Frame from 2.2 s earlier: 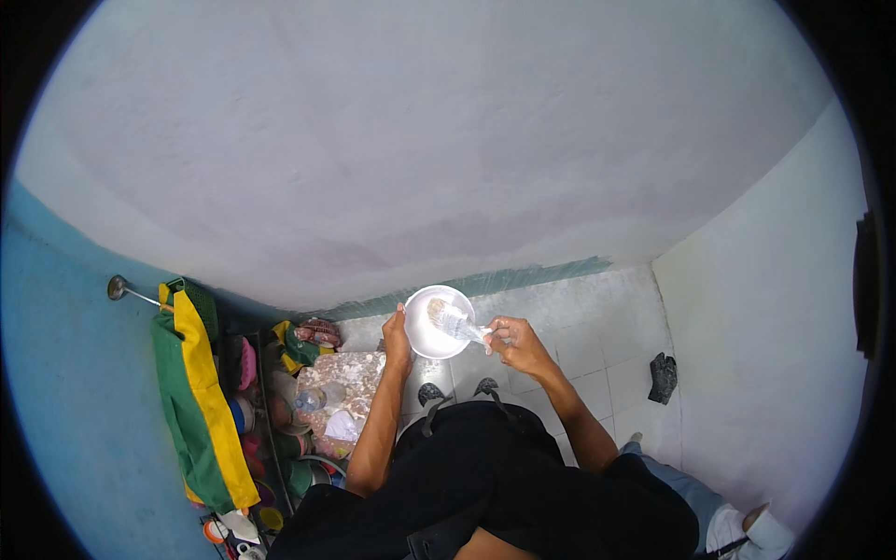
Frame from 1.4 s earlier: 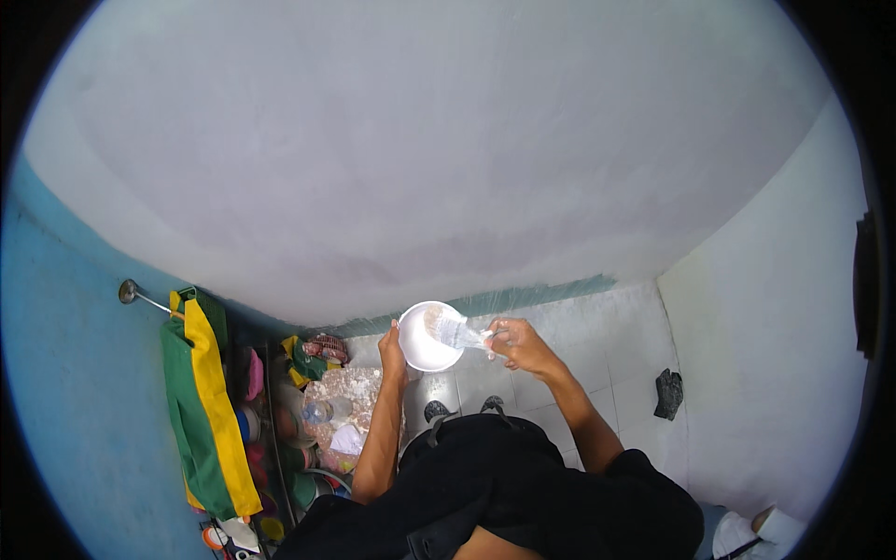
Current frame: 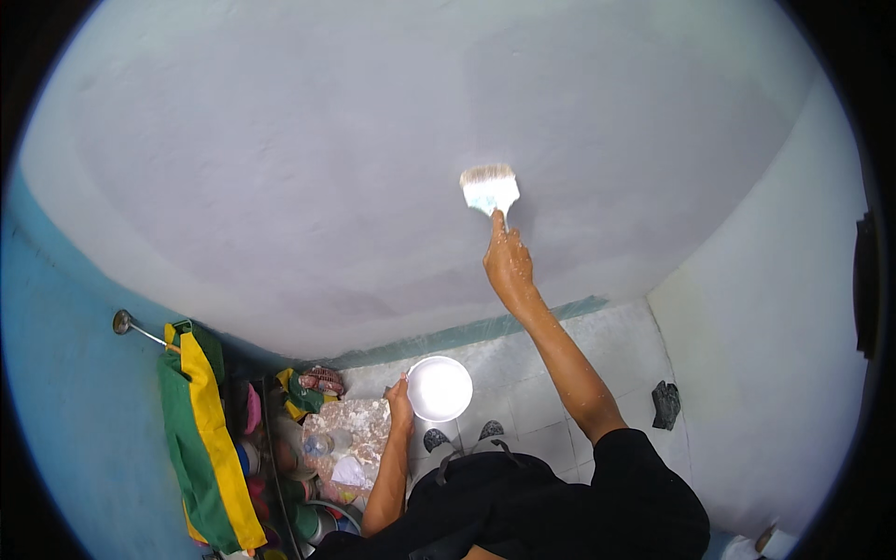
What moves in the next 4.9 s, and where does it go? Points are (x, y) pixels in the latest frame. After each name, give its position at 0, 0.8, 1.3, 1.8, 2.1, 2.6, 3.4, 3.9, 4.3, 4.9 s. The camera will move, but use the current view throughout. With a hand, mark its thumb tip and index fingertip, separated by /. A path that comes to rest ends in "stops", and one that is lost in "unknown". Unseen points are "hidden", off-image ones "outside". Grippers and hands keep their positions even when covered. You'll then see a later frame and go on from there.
wide paintbrush: (491, 193) (498, 12) (505, 99) (493, 220) (485, 129) (507, 19) (476, 169) (484, 8) (479, 169) (462, 17)
white plastic paint bowl: (438, 389) (442, 391) (433, 390) (442, 390) (441, 390) (437, 395) (434, 402) (426, 402) (429, 403) (440, 401)
right hand: (498, 243)/(501, 213) outside/(548, 0) (506, 147)/(515, 120) (497, 256)/(502, 236) (514, 140)/(512, 132) (537, 51)/(541, 28) (500, 176)/(501, 165) (513, 32)/(519, 18) (479, 211)/(487, 189) (499, 32)/(501, 32)

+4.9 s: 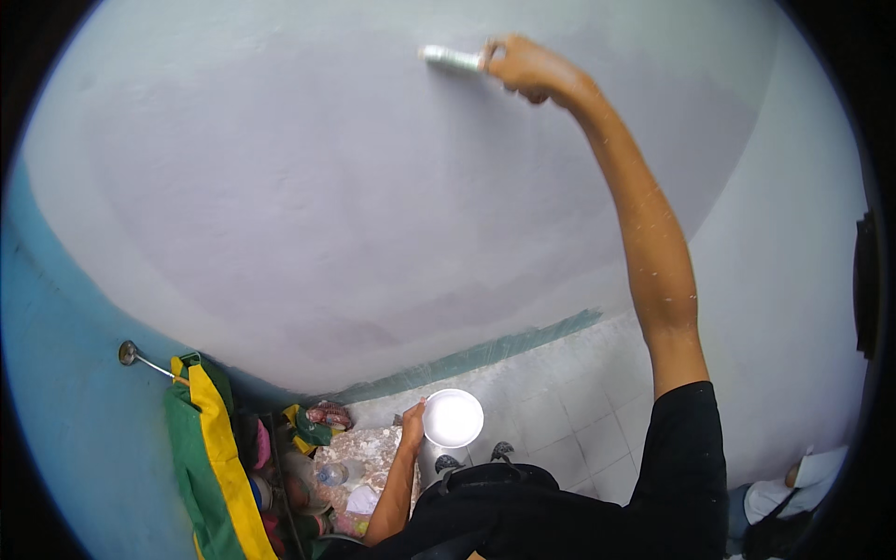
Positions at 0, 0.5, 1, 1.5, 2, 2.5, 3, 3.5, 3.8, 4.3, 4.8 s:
wide paintbrush: (456, 59) (468, 168) (458, 194) (452, 63) (454, 238) (454, 31) (447, 222) (433, 176) (437, 55) (442, 239) (419, 60)
white plastic paint bowl: (452, 419) (438, 430) (444, 425) (446, 422) (449, 418) (439, 419) (432, 423) (435, 418) (425, 426) (431, 426) (432, 422)
left hand: (421, 400)/(434, 405) (406, 416)/(419, 418) (414, 408)/(427, 412) (415, 406)/(428, 409) (419, 401)/(432, 405) (408, 405)/(422, 408) (401, 408)/(414, 412) (404, 402)/(417, 406) (394, 413)/(409, 418) stops
right hand: (488, 71)/(488, 70) (474, 212)/(476, 185) (478, 197)/(479, 190) (469, 94)/(472, 74) (465, 271)/(467, 247) (485, 55)/(490, 48) (462, 259)/(458, 230) (457, 180)/(460, 171) (459, 73)/(469, 58) (459, 281)/(456, 255) (456, 75)/(455, 64)

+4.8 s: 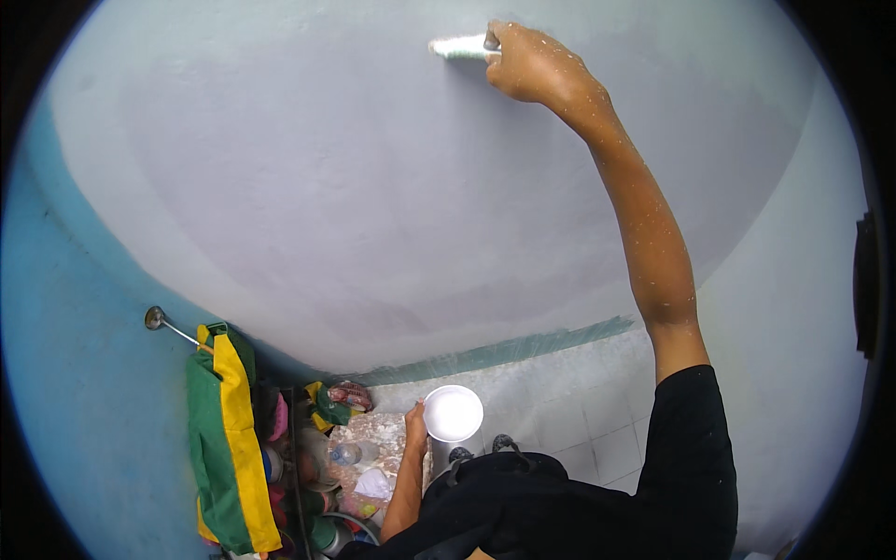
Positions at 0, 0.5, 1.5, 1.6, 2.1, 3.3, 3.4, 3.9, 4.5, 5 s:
wide paintbrush: (466, 48) (476, 213) (533, 144) (529, 183) (527, 255) (505, 264) (502, 276) (484, 170) (496, 269) (469, 343)
white plastic paint bowl: (452, 413) (443, 426) (466, 417) (470, 410) (483, 418) (458, 422) (455, 423) (436, 416) (416, 423) (425, 399)
left hand: (420, 400)/(432, 404) (412, 414)/(423, 416) (434, 405)/(446, 407) (438, 396)/(450, 398) (451, 403)/(463, 408) (426, 402)/(441, 408) (424, 403)/(438, 409) (405, 397)/(421, 402) (387, 405)/(401, 410) (391, 381)/(406, 385)
right hand: (504, 66)/(503, 55) (487, 257)/(484, 232) (545, 186)/(548, 166) (534, 225)/(538, 201) (532, 284)/(537, 268) (505, 298)/(511, 285) (505, 299)/(509, 284) (507, 193)/(509, 173) (495, 291)/(505, 275) (491, 370)/(500, 342)

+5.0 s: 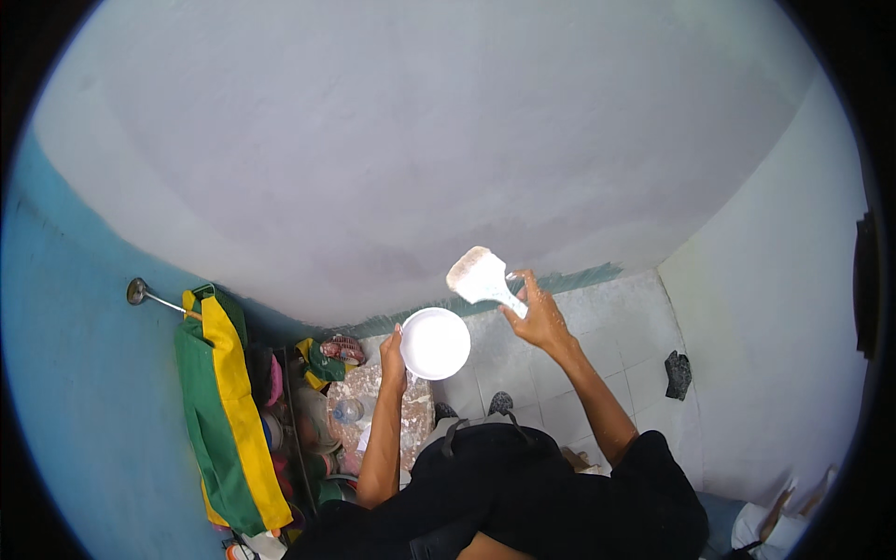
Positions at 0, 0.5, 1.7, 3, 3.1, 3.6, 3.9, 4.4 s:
wide paintbrush: (483, 280) (476, 342) (473, 336) (466, 334) stops
white plastic paint bowl: (434, 343) (450, 332) (462, 333) (448, 336) stops
left hand: (397, 327)/(412, 331) (410, 319)/(426, 321) (424, 318)/(440, 323) (409, 325)/(425, 327) stops
right hand: (508, 307)/(515, 278) (506, 362)/(501, 338) (499, 354)/(496, 331) (494, 348)/(490, 331) stops

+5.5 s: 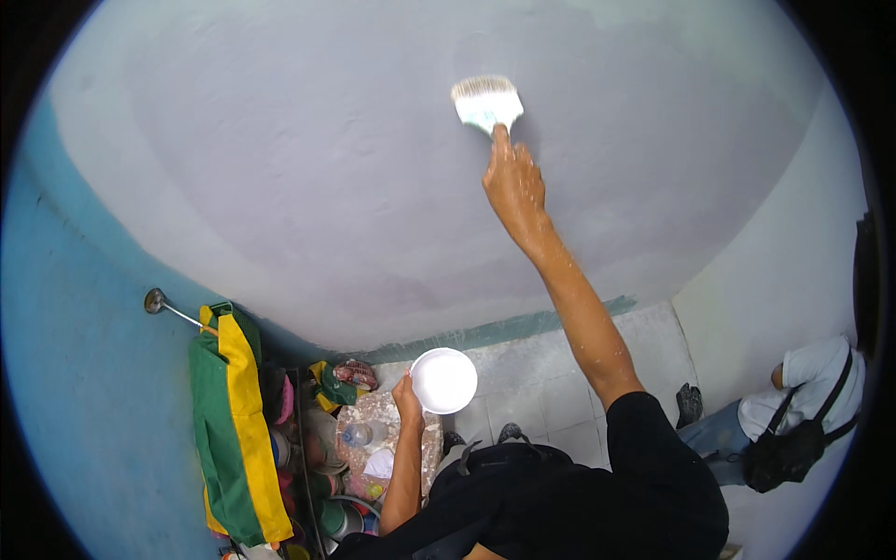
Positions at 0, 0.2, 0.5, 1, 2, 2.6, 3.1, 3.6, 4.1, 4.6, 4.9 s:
wide paintbrush: (490, 108) (496, 172) (507, 170) (518, 27) (594, 45) (554, 197) outside (498, 168) (590, 60) (594, 55) (577, 124)
white plastic paint bowl: (442, 381) (443, 385) (445, 387) (448, 391) (460, 387) (462, 385) (459, 388) (444, 395) (442, 394) (459, 391) (461, 389)
left hand: (406, 371)/(421, 372) (406, 374)/(421, 375) (409, 375)/(424, 378) (413, 380)/(427, 381) (426, 374)/(440, 377) (428, 370)/(442, 375) (425, 374)/(439, 378) (410, 382)/(424, 386) (409, 383)/(422, 386) (427, 377)/(438, 381) (428, 374)/(440, 378)
right hand: (496, 155)/(502, 135) (501, 212)/(506, 192) (529, 182)/(526, 164) (534, 69)/(538, 42) (624, 66)/(622, 56) (565, 227)/(565, 205) (597, 3)/outside (511, 214)/(509, 187) (618, 59)/(614, 55) (602, 91)/(607, 76) (593, 153)/(593, 133)

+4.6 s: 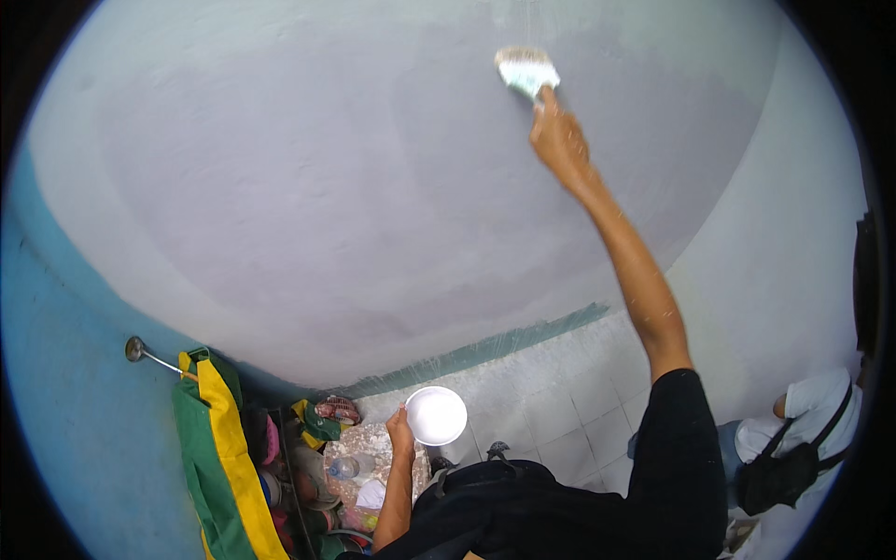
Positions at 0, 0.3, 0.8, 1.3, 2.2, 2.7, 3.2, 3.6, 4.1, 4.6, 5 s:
wide paintbrush: (529, 74) (519, 145) (499, 169) (481, 192) (421, 61) (442, 249) outside (409, 167) (419, 217) (385, 41) (420, 230)
white plastic paint bowl: (435, 416) (437, 414) (435, 415) (430, 420) (412, 422) (411, 431) (412, 420) (411, 428) (405, 431) (410, 421) (407, 432)
left hand: (402, 406)/(414, 409) (403, 403)/(415, 406) (402, 405)/(415, 409) (397, 409)/(410, 413) (380, 410)/(394, 415) (379, 421)/(392, 424) (380, 413)/(392, 414) (380, 416)/(393, 421) (373, 420)/(387, 424) (377, 411)/(390, 412) (376, 422)/(388, 423)
right hand: (540, 109)/(544, 93) (536, 171)/(536, 151) outside (489, 227)/(491, 207) (440, 109)/(438, 83) (450, 268)/(450, 254) outside (423, 215)/(422, 186) (435, 221)/(437, 212) (410, 68)/(412, 44) (431, 269)/(429, 244)

